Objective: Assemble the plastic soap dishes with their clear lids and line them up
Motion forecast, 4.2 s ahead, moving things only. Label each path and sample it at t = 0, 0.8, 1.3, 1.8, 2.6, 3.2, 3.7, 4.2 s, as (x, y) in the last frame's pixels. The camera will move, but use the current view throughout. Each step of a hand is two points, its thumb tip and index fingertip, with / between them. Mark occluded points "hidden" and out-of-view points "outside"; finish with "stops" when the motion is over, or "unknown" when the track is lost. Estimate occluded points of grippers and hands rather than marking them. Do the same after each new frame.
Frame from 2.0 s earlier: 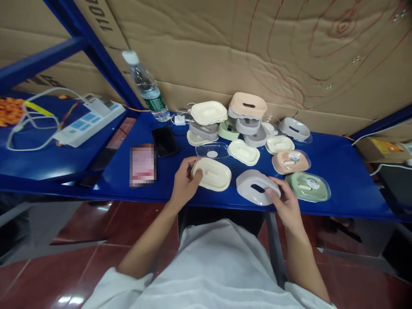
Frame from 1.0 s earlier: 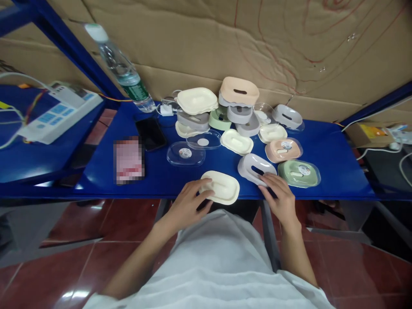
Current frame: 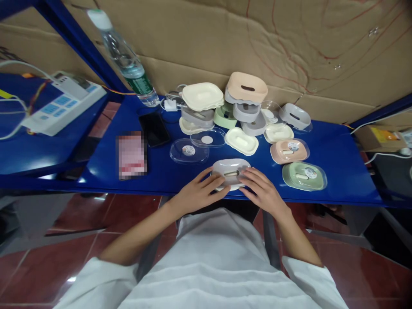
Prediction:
gray slotted soap dish: (230, 173) (230, 175) (230, 173) (228, 171) (226, 170) (224, 171) (180, 163) (179, 163)
clear lid with sticker: (189, 151) (189, 151) (192, 152) (183, 174) (228, 166) (223, 168) (179, 160) (179, 161)
cream soap dish tray: (241, 141) (241, 141) (241, 141) (241, 141) (241, 141) (241, 141) (245, 152) (245, 154)
left hand: (217, 191)/(229, 190) (217, 194)/(229, 195) (197, 172)/(203, 159) (182, 189)/(187, 180) (224, 186)/(228, 179) (214, 184)/(220, 181) (176, 179)/(182, 172) (237, 178)/(246, 164)
right hand: (243, 190)/(236, 180) (241, 192)/(233, 184) (239, 192)/(231, 180) (235, 190)/(229, 175) (240, 184)/(232, 171) (238, 182)/(234, 165) (246, 168)/(244, 162) (249, 131)/(248, 128)

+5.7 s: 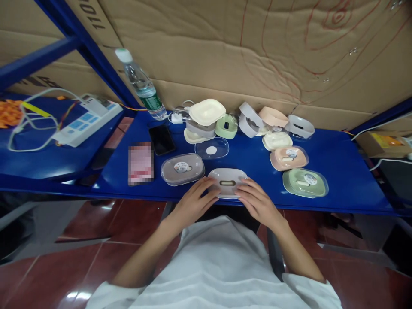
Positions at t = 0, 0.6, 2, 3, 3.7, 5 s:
clear lid with sticker: (212, 149) (211, 150) (248, 160) (222, 179) stops
left hand: (214, 198)/(221, 192) (217, 197)/(220, 193) (214, 194)/(219, 185) (214, 193)/(214, 181) (214, 192)/(216, 181) (210, 189)/(212, 179)
right hand: (242, 200)/(232, 194) (231, 164)/(220, 159) (246, 175)/(249, 161) (236, 195)/(228, 183) (234, 195)/(227, 185) (236, 153)/(230, 145)

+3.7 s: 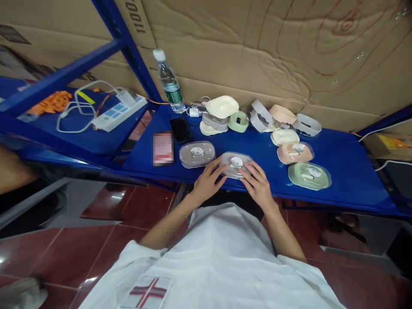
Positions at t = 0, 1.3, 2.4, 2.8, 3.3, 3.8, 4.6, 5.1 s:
gray slotted soap dish: (235, 166) (235, 164) (247, 144) stops
clear lid with sticker: (236, 162) (235, 161) (248, 140) stops
green slotted soap dish: (238, 121) (238, 121) (243, 122) (264, 139) (260, 152) (265, 150) (240, 168) (238, 168)
cream soap dish tray: (222, 106) (222, 106) (222, 106) (227, 109) (234, 138) (239, 171) (240, 178) hidden
left hand: (225, 176)/(228, 166) (223, 173)/(225, 164) (235, 154)/(241, 144) (227, 128)/(233, 120) (225, 152)/(228, 148) (227, 179)/(232, 175) (231, 181)/(234, 175) (228, 179)/(232, 176)
right hand: (243, 180)/(238, 170) (248, 142)/(242, 135) (247, 124)/(245, 120) (270, 152)/(266, 146) (256, 167)/(261, 161) (270, 170)/(268, 161) (249, 186)/(245, 175) (258, 159)/(251, 152)

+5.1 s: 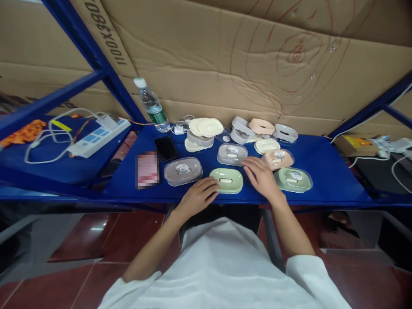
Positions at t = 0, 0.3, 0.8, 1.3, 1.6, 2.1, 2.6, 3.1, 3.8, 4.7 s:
green slotted soap dish: (226, 180) (225, 179) (223, 180) (223, 179) (220, 177) (217, 175) (221, 177) (220, 175) (220, 174) (212, 160)
clear lid with sticker: hidden hidden (207, 125) (239, 161) (253, 189) (251, 184) (230, 180) (223, 173) (221, 171) (213, 156)
left hand: (217, 193)/(221, 189) (216, 192)/(220, 188) (215, 192)/(219, 188) (215, 192)/(220, 187) (213, 189)/(216, 186) (211, 187)/(215, 183) (212, 189)/(213, 175) (212, 188)/(214, 177) (211, 186)/(211, 176) (208, 188)/(213, 184)
right hand: (242, 169)/(236, 164) (215, 143)/(219, 140) (217, 132)/(219, 133) (249, 148)/(242, 151) (259, 171)/(256, 169) (250, 195)/(252, 176) (231, 191)/(230, 176) (227, 187)/(226, 172) (227, 186)/(224, 172) (216, 153)/(217, 145)

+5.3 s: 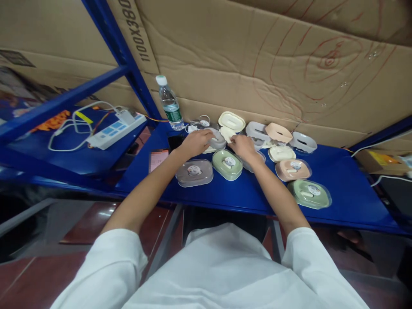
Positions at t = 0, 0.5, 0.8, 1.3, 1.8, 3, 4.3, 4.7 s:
cream soap dish tray: (227, 135) (244, 180) (248, 192) (252, 200) hidden hidden hidden hidden
gray slotted soap dish: (215, 139) (217, 140) (226, 140) (244, 185) (244, 187) (240, 191) stops
clear lid with sticker: hidden hidden (197, 129) (197, 129) (197, 129) (197, 129) (248, 176) (241, 188)
left hand: (208, 144)/(215, 140) (212, 146)/(216, 140) (221, 151)/(222, 142) (240, 198)/(253, 194) (232, 199)/(239, 194) (231, 202)/(233, 199) (228, 203)/(233, 199) (224, 209)/(235, 196)
right hand: (230, 144)/(231, 143) (253, 199)/(248, 192) (258, 209)/(252, 202) (255, 205)/(254, 193) (255, 206)/(252, 195) (224, 139)/(215, 139) (248, 196)/(249, 179) (245, 210)/(243, 187)

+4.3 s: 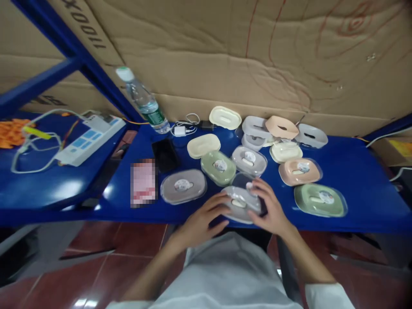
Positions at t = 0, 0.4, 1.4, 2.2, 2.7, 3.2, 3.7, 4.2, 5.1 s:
gray slotted soap dish: (240, 204) (239, 212) (239, 205) (238, 209) (236, 204) (236, 204) (237, 203) (244, 212) (343, 177)
clear lid with sticker: (248, 190) (240, 204) (239, 200) (238, 205) (237, 201) (236, 200) (237, 199) (245, 208) (346, 173)
left hand: (225, 224)/(232, 218) (221, 232)/(233, 218) (223, 215)/(224, 198) (226, 219)/(232, 203) (227, 218)/(230, 205) (224, 214)/(226, 201) (225, 214)/(226, 200) (228, 220)/(229, 201) (227, 217)/(230, 210)
right hand: (249, 213)/(249, 194) (246, 228)/(242, 205) (246, 218)/(240, 203) (245, 219)/(242, 204) (245, 219)/(239, 203) (244, 216)/(239, 201) (245, 215)/(245, 193) (251, 229)/(255, 206) (357, 178)/(370, 166)

